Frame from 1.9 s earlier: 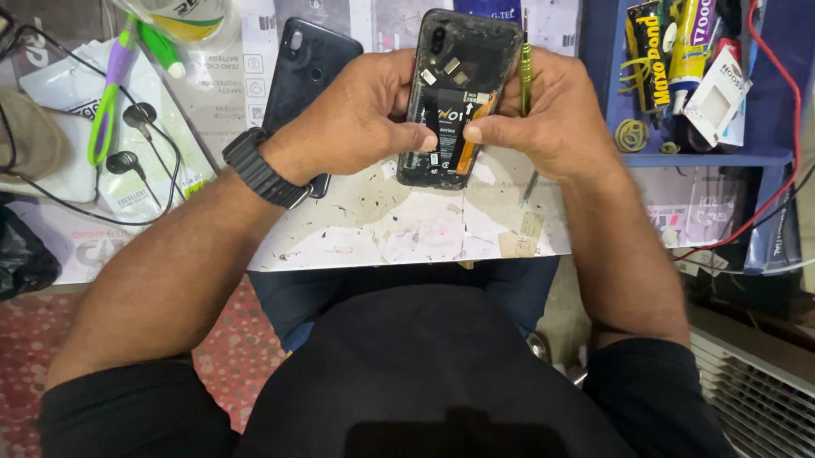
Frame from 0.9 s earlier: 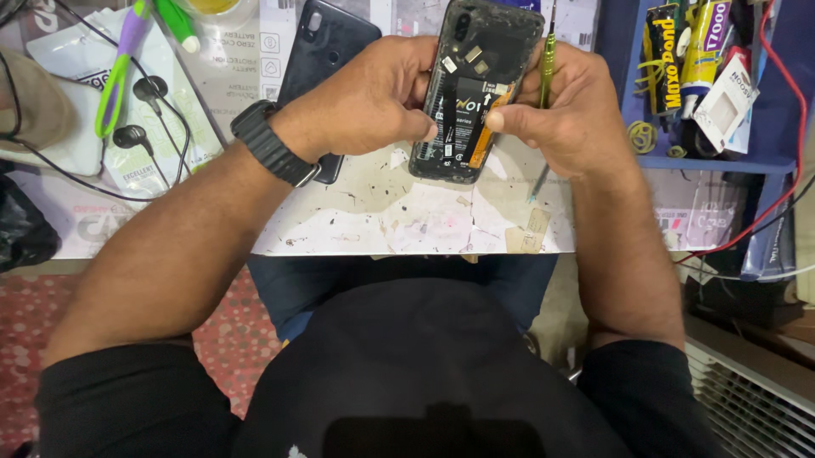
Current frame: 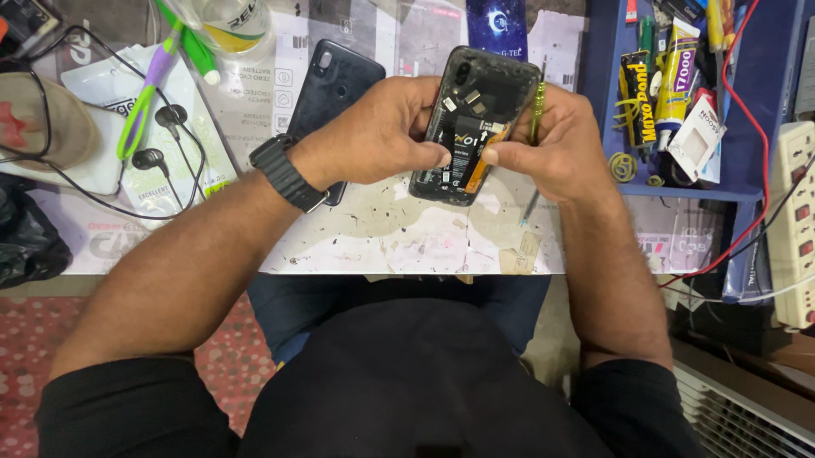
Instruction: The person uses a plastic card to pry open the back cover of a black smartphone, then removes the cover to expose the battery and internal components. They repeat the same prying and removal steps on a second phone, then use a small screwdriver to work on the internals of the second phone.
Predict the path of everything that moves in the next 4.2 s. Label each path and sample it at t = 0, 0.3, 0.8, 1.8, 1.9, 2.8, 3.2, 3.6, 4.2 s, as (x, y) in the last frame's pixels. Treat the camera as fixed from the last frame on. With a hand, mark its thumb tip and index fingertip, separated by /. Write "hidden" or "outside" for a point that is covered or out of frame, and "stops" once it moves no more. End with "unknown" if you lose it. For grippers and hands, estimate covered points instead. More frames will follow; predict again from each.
black smartphone with exposed battery: (474, 126) (479, 129) (477, 132) (451, 150) (448, 154) (438, 175) stops
small green screwdriver: (537, 109) (543, 117) (540, 117) (542, 74) (540, 85) (530, 132) (559, 127) (538, 136) (537, 134)
left hand: (446, 160)/(478, 121) (449, 164)/(481, 120) (451, 167)/(477, 125) (445, 102)/(456, 87) (438, 107)/(426, 94) (427, 130)/(411, 127) (436, 132)/(443, 108) (425, 119)/(439, 108) (429, 122)/(440, 108)
right hand: (486, 154)/(489, 110) (492, 159)/(489, 111) (490, 156)/(490, 110) (529, 91)/(530, 54) (536, 93)/(533, 90) (543, 151)/(590, 150) (524, 140)/(609, 90) (510, 150)/(574, 112) (509, 148)/(572, 111)

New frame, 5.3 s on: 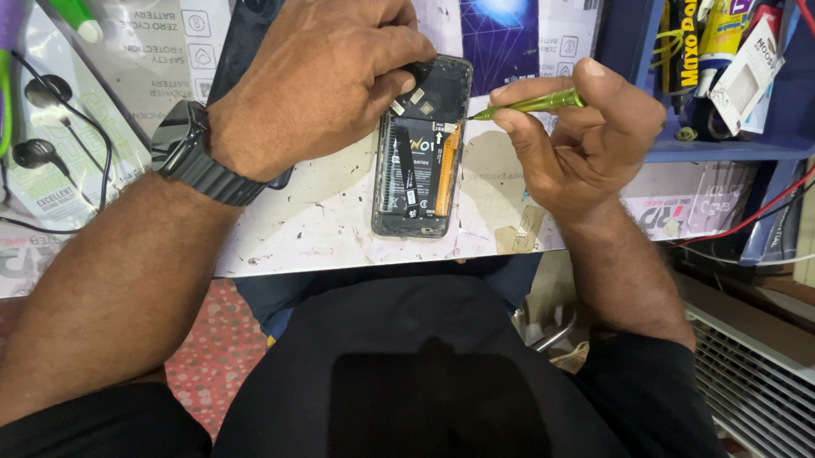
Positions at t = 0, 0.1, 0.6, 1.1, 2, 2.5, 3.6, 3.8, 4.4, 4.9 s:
small green screwdriver: (545, 102) (546, 104) (532, 138) (526, 134) (521, 125) (517, 124) (509, 137) (503, 142) (515, 123) (522, 128)
dark phone back cover: (242, 66) (242, 66) (242, 66) (242, 66) (242, 66) (306, 71) (240, 86) stops
left hand: (405, 78)/(419, 57) (406, 79)/(420, 59) (396, 77)/(414, 62) (402, 79)/(413, 65) outside (346, 43)/outside (272, 161)/(196, 123) (280, 168)/(225, 132) (409, 110)/(410, 80) (391, 73)/(410, 56)
right hand: (508, 116)/(592, 80) (506, 116)/(588, 82) (491, 135)/(532, 117) (499, 145)/(522, 125) (503, 136)/(535, 110) (506, 125)/(531, 108) (488, 122)/(524, 121) (482, 128)/(517, 128) (499, 115)/(539, 103) (511, 127)/(532, 106)

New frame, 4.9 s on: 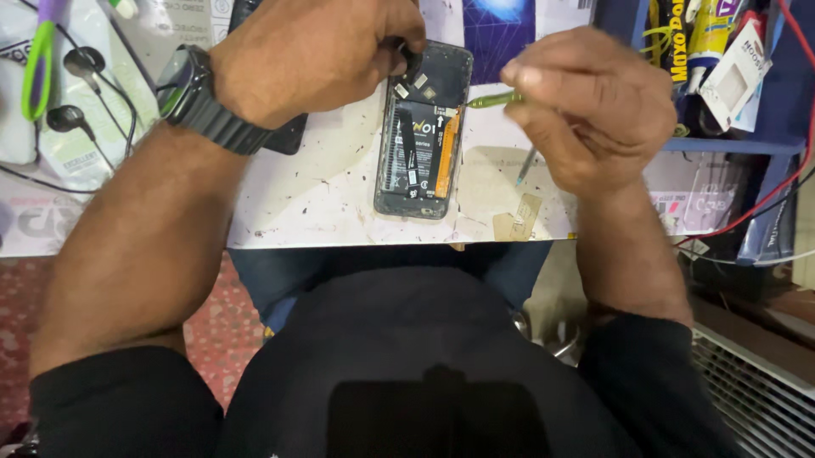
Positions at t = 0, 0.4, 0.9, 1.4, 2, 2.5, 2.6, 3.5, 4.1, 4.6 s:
small green screwdriver: (516, 97) (516, 90) (515, 98) (519, 98) (515, 100) (515, 97) (515, 102) (517, 99) (517, 96) (524, 81)
left hand: (398, 57)/(416, 43) (397, 63)/(408, 43) (396, 59)/(404, 43) (402, 64)/(410, 42) (398, 71)/(400, 55) (396, 71)/(401, 53) (396, 69)/(400, 54) (399, 68)/(400, 54) (399, 65)/(404, 46) (401, 67)/(408, 46)
right hand: (506, 99)/(524, 72) (502, 95)/(521, 72) (500, 97)/(517, 75) (503, 99)/(519, 81) (504, 104)/(516, 82) (506, 104)/(518, 83) (507, 108)/(516, 89) (508, 105)/(519, 77) (499, 103)/(519, 74) (520, 77)/(530, 47)

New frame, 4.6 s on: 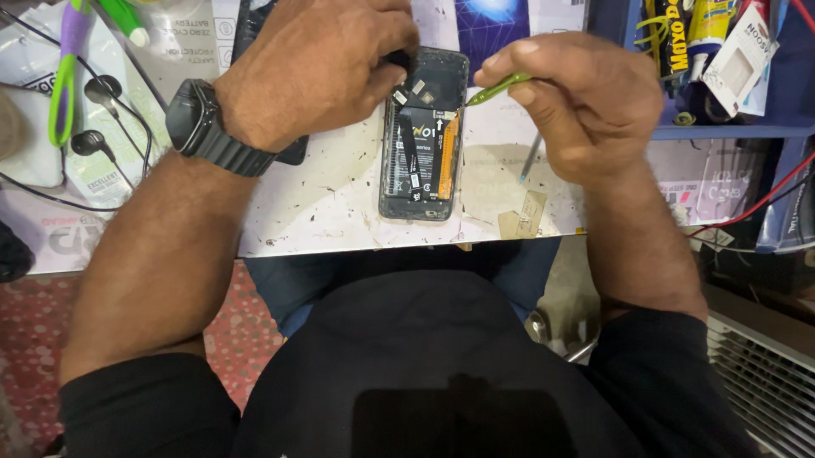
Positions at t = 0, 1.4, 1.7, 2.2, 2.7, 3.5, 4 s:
small green screwdriver: (516, 80) (530, 60) (479, 73) (484, 70) (490, 69) (481, 74) (480, 77)
left hand: (398, 74)/(403, 53) (303, 78)/(305, 23) (390, 74)/(404, 44) (379, 88)/(397, 47) stops
right hand: (512, 76)/(518, 47) (544, 45)/outside (485, 65)/(525, 35) (490, 64)/(522, 28) (499, 64)/(537, 23) (489, 66)/(523, 33) (485, 77)/(519, 42)

